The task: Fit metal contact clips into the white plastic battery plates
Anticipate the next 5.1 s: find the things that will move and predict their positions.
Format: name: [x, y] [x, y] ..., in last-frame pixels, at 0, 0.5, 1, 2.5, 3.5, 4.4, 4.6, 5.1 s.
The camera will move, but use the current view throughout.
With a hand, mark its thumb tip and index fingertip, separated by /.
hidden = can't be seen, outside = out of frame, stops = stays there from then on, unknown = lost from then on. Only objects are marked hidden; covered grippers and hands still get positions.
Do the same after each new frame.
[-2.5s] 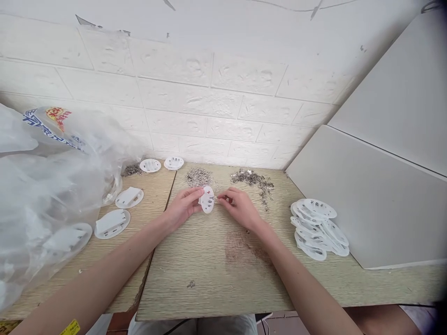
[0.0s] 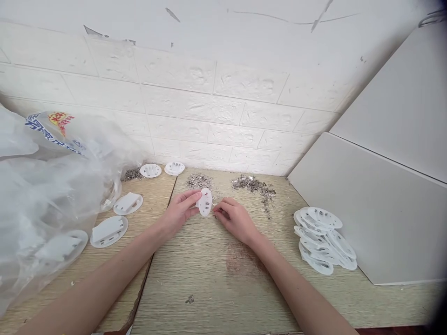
white oval plastic battery plate: [205, 202] [203, 199] [203, 200] [204, 202] [208, 206] [213, 214] stops
thin metal hand tool: [222, 210] [220, 205] [217, 204] [220, 202] [234, 200] [231, 203] stops
left hand: [204, 192]/[208, 193] [202, 189]/[207, 190] [202, 190]/[208, 191] [204, 192]/[207, 197] [208, 197]/[210, 196] [214, 210]/[218, 200] stops
right hand: [217, 211]/[213, 213] [215, 203]/[214, 205] [213, 201]/[212, 205] [220, 199]/[210, 197] [223, 200]/[220, 200] [217, 206]/[217, 207] [218, 206]/[218, 206] [217, 206]/[219, 212]

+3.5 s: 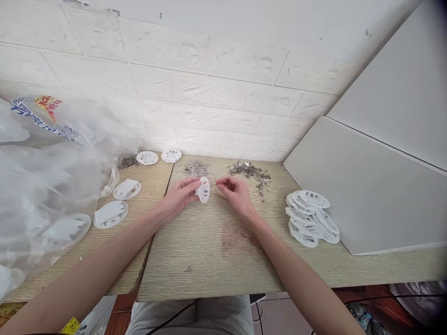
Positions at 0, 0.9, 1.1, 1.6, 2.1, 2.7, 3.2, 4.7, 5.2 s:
thin metal hand tool: [229, 184] [226, 187] [227, 187] [226, 189] [226, 190] [225, 193] [225, 190] [220, 194] [220, 195]
left hand: [204, 181]/[207, 181] [210, 193]/[214, 184] [210, 193]/[214, 184] [209, 192]/[213, 184] [212, 194]/[215, 185] [208, 188]/[215, 185] [203, 182]/[209, 184] stops
right hand: [219, 184]/[216, 184] [213, 190]/[213, 191] [214, 190]/[214, 190] [213, 190]/[216, 195] [213, 190]/[217, 197] [214, 191]/[213, 193] [216, 189]/[216, 189] [217, 193]/[214, 199] [215, 195]/[214, 201]

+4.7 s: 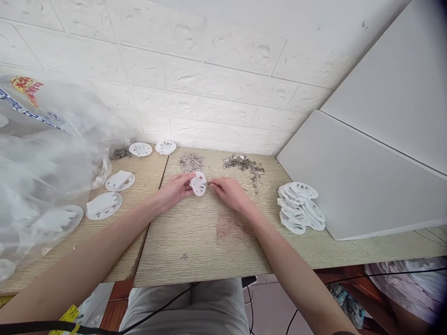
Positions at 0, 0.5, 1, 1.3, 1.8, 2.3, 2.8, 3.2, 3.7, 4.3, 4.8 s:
thin metal hand tool: [214, 185] [215, 186] [216, 186] [216, 186] [217, 185] [218, 184] [214, 187] [218, 182] [217, 181] [216, 179] [218, 176]
left hand: [197, 173]/[202, 177] [197, 173]/[203, 177] [197, 173]/[203, 177] [197, 173]/[203, 177] [200, 177]/[206, 180] [203, 180]/[208, 180] [202, 180]/[207, 179] [203, 178]/[207, 175] [204, 181]/[208, 176] [202, 179]/[209, 176] [197, 174]/[204, 170]
right hand: [211, 185]/[208, 190] [210, 186]/[209, 192] [212, 185]/[212, 192] [211, 186]/[212, 193] [210, 186]/[211, 193] [211, 185]/[211, 193] [209, 185]/[210, 192] [209, 182]/[216, 189] [208, 181]/[213, 188] [209, 182]/[216, 187] [212, 180]/[218, 185]

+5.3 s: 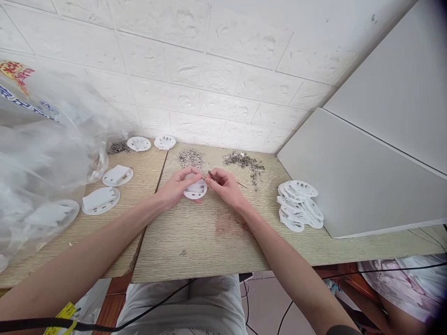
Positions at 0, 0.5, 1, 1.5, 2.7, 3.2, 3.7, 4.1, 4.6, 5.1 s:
white oval plastic battery plate: [196, 188] [195, 187] [195, 187] [194, 183] [206, 184] [206, 183] [203, 180] stops
left hand: [204, 176]/[202, 178] [205, 180]/[203, 181] [205, 180]/[202, 182] [202, 177]/[201, 170] [209, 195]/[213, 171] [211, 194]/[214, 170] [205, 182]/[207, 167] [205, 182]/[209, 174] stops
right hand: [205, 179]/[214, 185] [204, 179]/[208, 184] [204, 180]/[209, 185] [207, 177]/[214, 183] [211, 179]/[218, 185] [211, 178]/[217, 185] [216, 171]/[214, 181] [216, 179]/[211, 181] stops

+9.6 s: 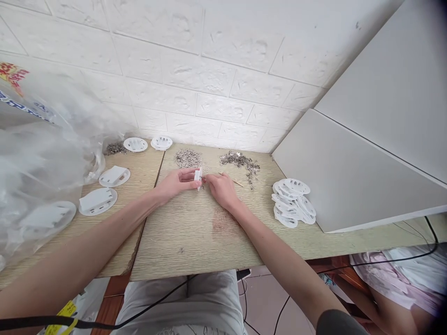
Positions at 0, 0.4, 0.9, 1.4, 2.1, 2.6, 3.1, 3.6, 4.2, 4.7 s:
white oval plastic battery plate: [198, 179] [198, 177] [199, 177] [198, 177] [198, 178] [199, 176] [201, 176] [197, 179] [191, 193] [187, 201]
thin metal hand tool: [209, 179] [210, 178] [209, 178] [210, 178] [209, 179] [212, 175] [219, 171] [214, 182] [220, 175] [222, 175]
left hand: [203, 183]/[203, 169] [201, 179]/[206, 171] [202, 178]/[206, 172] [201, 177]/[205, 171] [202, 178]/[206, 172] [202, 178]/[205, 168] [203, 180]/[204, 169] [197, 178]/[197, 178] [192, 187]/[193, 186] [190, 196]/[189, 195]
right hand: [208, 179]/[203, 184] [209, 179]/[204, 182] [209, 178]/[205, 184] [209, 178]/[205, 182] [208, 179]/[206, 186] [209, 175]/[205, 181] [208, 172]/[213, 177] [201, 181]/[203, 182] [209, 173]/[209, 175] [213, 172]/[213, 176]

